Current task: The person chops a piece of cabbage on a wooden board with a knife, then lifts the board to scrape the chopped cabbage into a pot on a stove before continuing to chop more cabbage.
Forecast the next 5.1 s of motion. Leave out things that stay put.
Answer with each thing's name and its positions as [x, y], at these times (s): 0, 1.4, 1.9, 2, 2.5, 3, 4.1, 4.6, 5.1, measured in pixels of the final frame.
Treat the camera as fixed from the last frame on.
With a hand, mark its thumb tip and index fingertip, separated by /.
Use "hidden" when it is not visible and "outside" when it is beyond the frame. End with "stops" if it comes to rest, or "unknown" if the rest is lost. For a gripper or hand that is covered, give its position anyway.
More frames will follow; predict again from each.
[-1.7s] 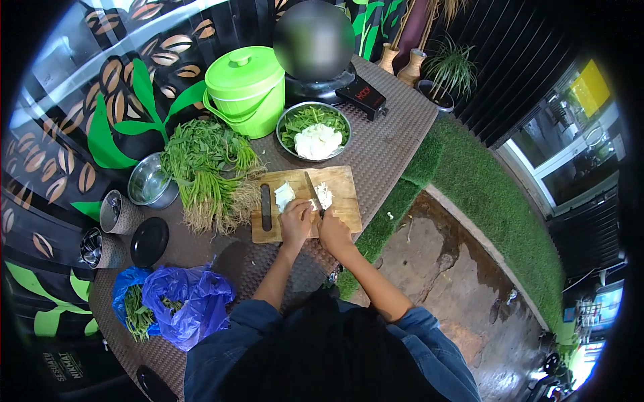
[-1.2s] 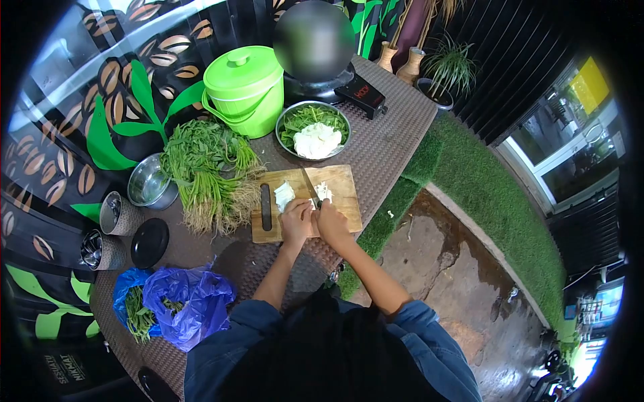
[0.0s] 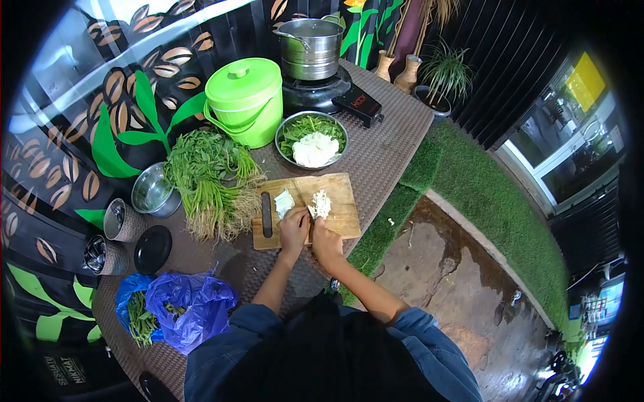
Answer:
right hand: [317, 226]/[321, 224] [331, 231]/[333, 226] [325, 226]/[335, 223] [323, 232]/[332, 230] [324, 222]/[330, 216] [324, 222]/[329, 219] [322, 221]/[327, 218] [320, 219]/[324, 216] [320, 226]/[325, 222]

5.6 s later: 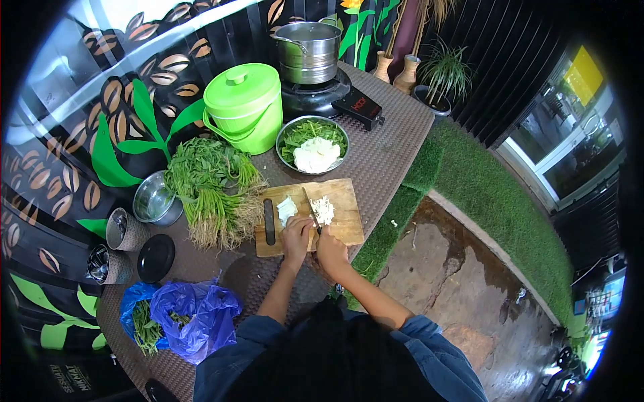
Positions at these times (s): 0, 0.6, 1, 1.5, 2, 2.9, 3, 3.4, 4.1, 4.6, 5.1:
black-handled kitchen knife: [313, 213] [317, 220] [324, 215] [333, 217] [350, 212] [331, 217] [335, 213] [333, 214] [349, 212] [349, 215] [343, 213]
cabbage piece cut into shreds: [312, 217] [315, 219] [321, 211] [321, 214] [324, 209] [313, 213] [314, 213] [312, 213] [323, 210] [328, 210] [330, 213]
left hand: [309, 221]/[311, 219] [311, 221]/[310, 218] [314, 220]/[313, 215] [317, 218]/[313, 214] [321, 214]/[316, 210] [314, 219]/[308, 213] [315, 218]/[308, 211] [312, 217]/[308, 208] [326, 209]/[326, 200] [331, 211]/[330, 202] [334, 212]/[332, 205]
right hand: [322, 235]/[327, 231] [327, 241]/[333, 237] [337, 230]/[343, 223] [345, 238]/[351, 233] [359, 230]/[365, 226] [339, 236]/[345, 229] [343, 235]/[349, 227] [342, 234]/[348, 228] [354, 232]/[360, 228] stops

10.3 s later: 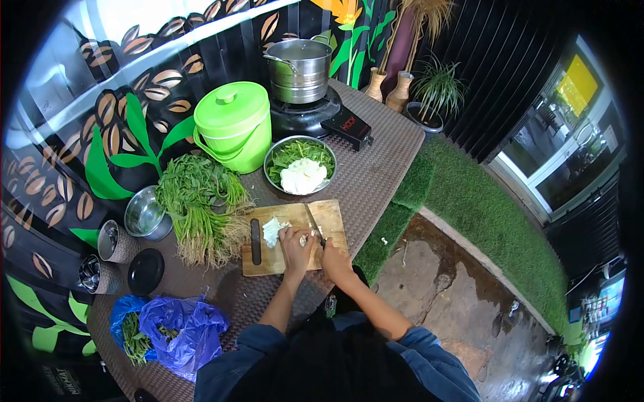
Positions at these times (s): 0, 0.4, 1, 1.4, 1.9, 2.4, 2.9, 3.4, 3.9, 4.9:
left hand: [310, 233]/[309, 230] [310, 234]/[308, 230] [310, 234]/[305, 222] [310, 233]/[305, 225] [308, 233]/[303, 226] [301, 235]/[304, 230] [307, 249]/[304, 234] [307, 244]/[303, 234] [316, 238]/[313, 231] [313, 238]/[312, 234]
right hand: [323, 249]/[330, 244] [319, 247]/[329, 243] [319, 253]/[329, 248] [321, 252]/[327, 247] [320, 252]/[326, 248] [325, 250]/[335, 247] [331, 250]/[340, 247] [330, 251]/[339, 247] [335, 250]/[343, 245] [326, 260]/[335, 256]

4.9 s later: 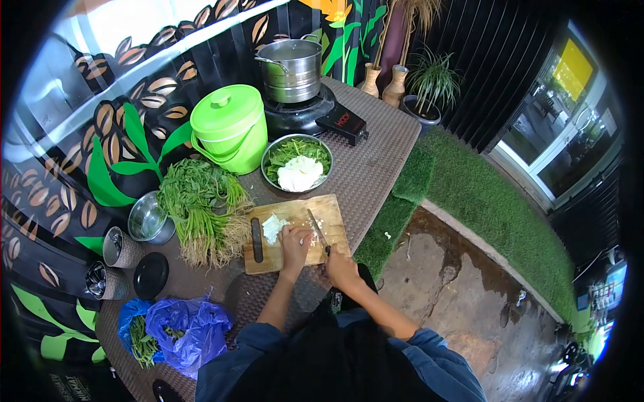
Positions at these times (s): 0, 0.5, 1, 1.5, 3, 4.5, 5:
left hand: [312, 233]/[311, 230] [311, 233]/[310, 229] [309, 234]/[310, 230] [309, 233]/[308, 230] [302, 234]/[304, 230] [283, 206]/[279, 194] [289, 233]/[292, 225]

